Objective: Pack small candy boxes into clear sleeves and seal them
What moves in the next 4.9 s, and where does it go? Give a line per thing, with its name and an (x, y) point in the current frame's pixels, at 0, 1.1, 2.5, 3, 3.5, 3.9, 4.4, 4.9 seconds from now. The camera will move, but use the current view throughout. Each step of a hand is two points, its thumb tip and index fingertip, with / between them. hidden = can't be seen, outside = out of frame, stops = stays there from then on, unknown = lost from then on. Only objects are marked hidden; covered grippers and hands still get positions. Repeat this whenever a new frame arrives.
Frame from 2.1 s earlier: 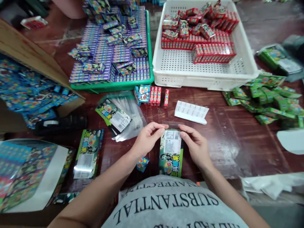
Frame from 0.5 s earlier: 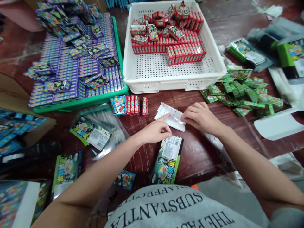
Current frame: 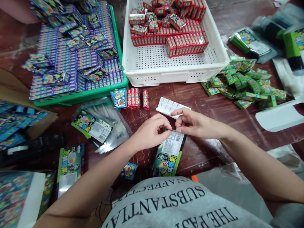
clear sleeve with green printed card: (169, 154) (154, 140) (157, 161) (156, 161) (157, 158) (161, 156) (159, 159) (157, 161)
small blue candy box: hidden (185, 105) (165, 122) (161, 132) (165, 126) (162, 129) (161, 133) (156, 136)
left hand: (170, 133)/(171, 132) (139, 153)/(133, 138) (157, 152)/(147, 127) (159, 139)/(160, 120) (161, 140)/(166, 133) (159, 141)/(153, 124) (159, 150)/(151, 136) (157, 153)/(149, 138)
right hand: (178, 131)/(171, 117) (186, 132)/(203, 117) (174, 129)/(181, 91) (170, 129)/(166, 104) (169, 125)/(169, 101) (166, 131)/(167, 109) (168, 135)/(159, 107) (158, 134)/(139, 119)

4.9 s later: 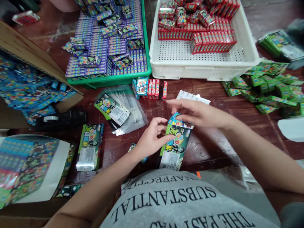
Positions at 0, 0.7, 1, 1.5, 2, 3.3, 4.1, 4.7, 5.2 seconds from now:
clear sleeve with green printed card: (174, 146) (168, 144) (169, 146) (169, 149) (171, 151) (84, 151) (84, 145) stops
clear sleeve with green printed card: hidden hidden hidden hidden hidden hidden (104, 115) (145, 134) (163, 131)
left hand: (175, 139)/(168, 124) (165, 135)/(162, 125) (162, 126)/(165, 126) (166, 129)/(166, 127) (168, 135)/(170, 130) (74, 124)/(81, 123) (84, 111)/(102, 118) (142, 132)/(146, 122) (168, 143)/(166, 130)
right hand: (180, 119)/(166, 102) (183, 131)/(188, 106) (181, 131)/(186, 112) (178, 129)/(189, 105) (187, 133)/(192, 107) (135, 168)/(114, 151) (125, 130)/(117, 125) (139, 127)/(135, 107) (178, 125)/(173, 124)

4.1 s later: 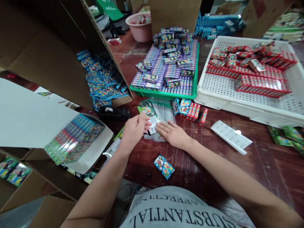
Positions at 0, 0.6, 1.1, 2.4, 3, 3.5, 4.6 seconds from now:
clear sleeve with green printed card: (150, 118) (182, 148) (201, 151) (133, 122) (184, 147) stops
small blue candy box: (164, 167) (164, 167) (164, 167) (164, 167) (206, 157) (217, 156) (217, 156)
small purple candy box: hidden hidden hidden hidden hidden (182, 75) (253, 169)
small red candy box: (203, 116) (203, 116) (203, 116) (203, 116) (203, 116) (203, 116) (276, 187)
left hand: (148, 113)/(151, 121) (188, 146)/(190, 138) (214, 166)/(209, 152) (133, 117)/(132, 115) (163, 129)/(155, 134) (178, 80)/(180, 71) (248, 178)/(254, 174)
right hand: (161, 137)/(156, 130) (190, 141)/(190, 123) (239, 154)/(229, 151) (174, 177)/(159, 155) (209, 168)/(211, 147) (219, 153)/(223, 129) (268, 197)/(281, 171)

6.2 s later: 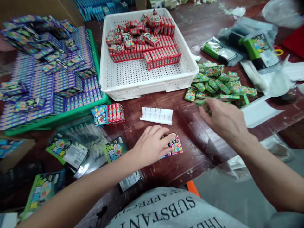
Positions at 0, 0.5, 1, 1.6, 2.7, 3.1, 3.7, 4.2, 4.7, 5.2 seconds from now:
clear sleeve with green printed card: (121, 161) (121, 161) (128, 172) (117, 182) (131, 172) (130, 172) (136, 173) (138, 170) (140, 165) (142, 163)
small blue candy box: (151, 151) (151, 151) (151, 151) (152, 153) (151, 149) (151, 149) (151, 166) hidden hidden hidden
small purple candy box: (167, 151) (167, 151) (167, 151) (167, 151) (167, 151) (167, 151) (167, 151) (158, 163) (155, 157) hidden
small red candy box: (176, 145) (176, 145) (176, 145) (176, 145) (176, 145) (176, 145) (176, 145) (176, 145) (177, 150) (161, 154)
small green candy box: (203, 106) (196, 139) (197, 137) (175, 155) (175, 155) (175, 155) (175, 155) (175, 155) (182, 155) (166, 160)
left hand: (173, 150)/(175, 138) (162, 161)/(166, 141) (123, 183)/(139, 168) (125, 193)/(120, 169) (135, 186)/(130, 159) (133, 187)/(127, 160) (137, 190)/(135, 162) (138, 186)/(139, 157) (139, 180)/(142, 155) (144, 177)/(145, 150)
right hand: (200, 109)/(204, 106) (198, 148)/(188, 125) (195, 131)/(202, 129) (154, 167)/(145, 149) (151, 160)/(148, 141) (153, 160)/(150, 141) (155, 181)/(144, 159) (164, 170)/(150, 158) (183, 161)/(170, 143) (167, 163)/(157, 151)

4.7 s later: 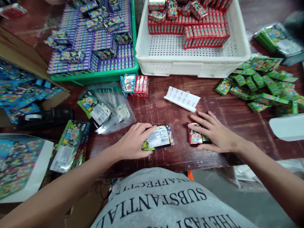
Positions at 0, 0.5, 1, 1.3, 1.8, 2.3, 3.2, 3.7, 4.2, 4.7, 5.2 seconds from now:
clear sleeve with green printed card: (153, 138) (155, 136) (158, 137) (156, 136) (160, 127) (156, 143) (153, 143) (162, 141) (164, 139) (163, 140) (157, 145)
small red candy box: (195, 134) (178, 133) hidden hidden hidden hidden hidden hidden hidden hidden hidden
small green candy box: (206, 136) (189, 135) (183, 136) (180, 133) hidden hidden hidden hidden hidden hidden hidden
left hand: (150, 149)/(158, 129) (155, 149)/(162, 126) (156, 149)/(162, 126) (155, 148)/(162, 125) (163, 143)/(156, 114) (153, 134)/(151, 118) (153, 118)/(152, 120) (168, 121)/(167, 121) (173, 120)/(173, 119) (169, 122)/(169, 120) (165, 127)/(162, 122)
right hand: (196, 147)/(188, 126) (180, 143)/(174, 130) (174, 151)/(169, 126) (185, 148)/(179, 124) (175, 135)/(173, 109) (169, 131)/(166, 121) (163, 120)/(165, 121) (184, 92)/(184, 82) (184, 104)/(182, 105) (172, 121)/(170, 104) (167, 125)/(165, 103)

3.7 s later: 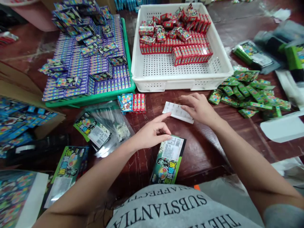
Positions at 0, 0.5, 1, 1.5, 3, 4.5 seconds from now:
clear sleeve with green printed card: (168, 160) (169, 156) (169, 159) (164, 166) (164, 170) (163, 183)
left hand: (171, 138)/(170, 138) (175, 135)/(175, 134) (172, 140)/(172, 137) (169, 146)/(165, 140) (155, 148)/(154, 141) (160, 159)/(163, 158)
right hand: (182, 107)/(180, 98) (184, 121)/(183, 121) (176, 139)/(171, 122) (171, 143)/(167, 123) (173, 150)/(181, 124) (172, 160)/(170, 154)

